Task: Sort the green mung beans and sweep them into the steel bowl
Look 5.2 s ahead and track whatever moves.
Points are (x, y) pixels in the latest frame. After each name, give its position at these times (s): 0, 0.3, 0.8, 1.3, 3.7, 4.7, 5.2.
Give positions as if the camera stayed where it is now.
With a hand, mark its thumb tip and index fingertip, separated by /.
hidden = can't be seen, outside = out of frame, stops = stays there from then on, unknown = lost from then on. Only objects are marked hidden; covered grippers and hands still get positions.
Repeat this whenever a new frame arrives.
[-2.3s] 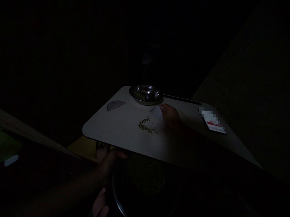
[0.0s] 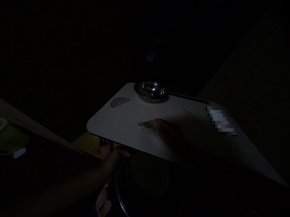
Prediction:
clear plastic protractor: (152, 127) (152, 127) (151, 125) (150, 127) (147, 122) (146, 145) (160, 134)
large steel bowl of mung beans: hidden (150, 182) (150, 182) hidden (147, 183) (143, 174) (151, 179)
right hand: (159, 127)/(153, 120) (158, 125)/(153, 119) (157, 125)/(152, 119) (157, 126)/(152, 120) (153, 122)/(149, 117) (152, 141)/(144, 137) (171, 144)/(162, 133)

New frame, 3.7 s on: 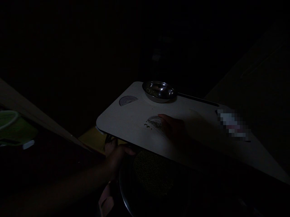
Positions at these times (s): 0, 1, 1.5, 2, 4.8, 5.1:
clear plastic protractor: (155, 122) (155, 144) (170, 134) (188, 127) (174, 133) (176, 138)
large steel bowl of mung beans: (154, 182) (150, 173) (158, 178) hidden hidden hidden
left hand: (131, 153)/(133, 145) (130, 149)/(135, 142) (139, 151)/(140, 149) unknown
right hand: (162, 122)/(157, 116) (161, 140)/(153, 137) (181, 145)/(172, 134) (200, 128)/(191, 123) (186, 132)/(177, 126) (188, 138)/(178, 131)

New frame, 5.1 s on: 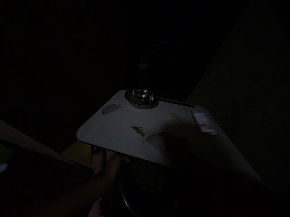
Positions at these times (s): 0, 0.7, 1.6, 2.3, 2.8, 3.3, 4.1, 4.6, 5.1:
clear plastic protractor: (155, 141) (159, 133) (156, 140) (156, 138) (158, 130) (151, 127) (154, 131) (160, 124) (151, 124)
right hand: (165, 139)/(158, 134) (169, 134)/(162, 129) (165, 138)/(157, 133) (163, 136)/(156, 131) (165, 126)/(159, 124) (155, 121)/(149, 124) (159, 126)/(156, 127) (167, 121)/(164, 124) (153, 119)/(150, 120)

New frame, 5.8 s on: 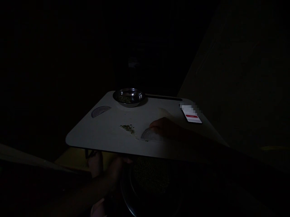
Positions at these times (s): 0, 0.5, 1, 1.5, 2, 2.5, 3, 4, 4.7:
clear plastic protractor: (150, 135) (149, 135) (150, 125) (145, 131) (139, 127) (134, 123) (134, 123) stops
large steel bowl of mung beans: (152, 185) (148, 183) (144, 181) (144, 181) (143, 182) (141, 182) stops
left hand: (132, 160)/(130, 160) (128, 158)/(125, 158) (116, 161)/(113, 152) (117, 161)/(116, 152) (118, 160)/(118, 156) (119, 161)/(120, 156) (120, 160)/(122, 159) (120, 160)/(120, 158) (118, 161)/(120, 156)
right hand: (153, 129)/(151, 131) (151, 129)/(149, 133) (155, 120)/(154, 123) (150, 126)/(148, 128) (143, 122)/(139, 123) (135, 118)/(134, 119) (135, 117)/(134, 118) (132, 118)/(130, 119) (132, 117)/(130, 119)

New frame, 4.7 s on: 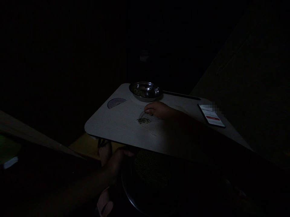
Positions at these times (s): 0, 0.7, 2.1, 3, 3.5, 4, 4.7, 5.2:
clear plastic protractor: (145, 117) (146, 115) (154, 128) hidden hidden (174, 113) (176, 115) (157, 114)
left hand: (132, 154)/(133, 149) (133, 155)/(136, 152) (130, 152)/(125, 148) (135, 154)/(133, 156) (133, 153)/(131, 152) (133, 154)/(130, 154) (134, 154)/(134, 157) (128, 153)/(126, 149)
right hand: (147, 112)/(144, 113) (147, 111)/(144, 112) (160, 123)/(160, 129) unknown

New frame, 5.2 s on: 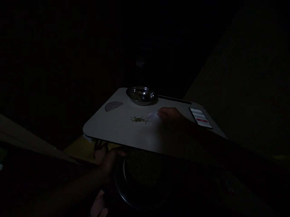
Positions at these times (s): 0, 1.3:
clear plastic protractor: (152, 116) (139, 120)
right hand: (161, 114)/(158, 115) (143, 118)/(143, 120)

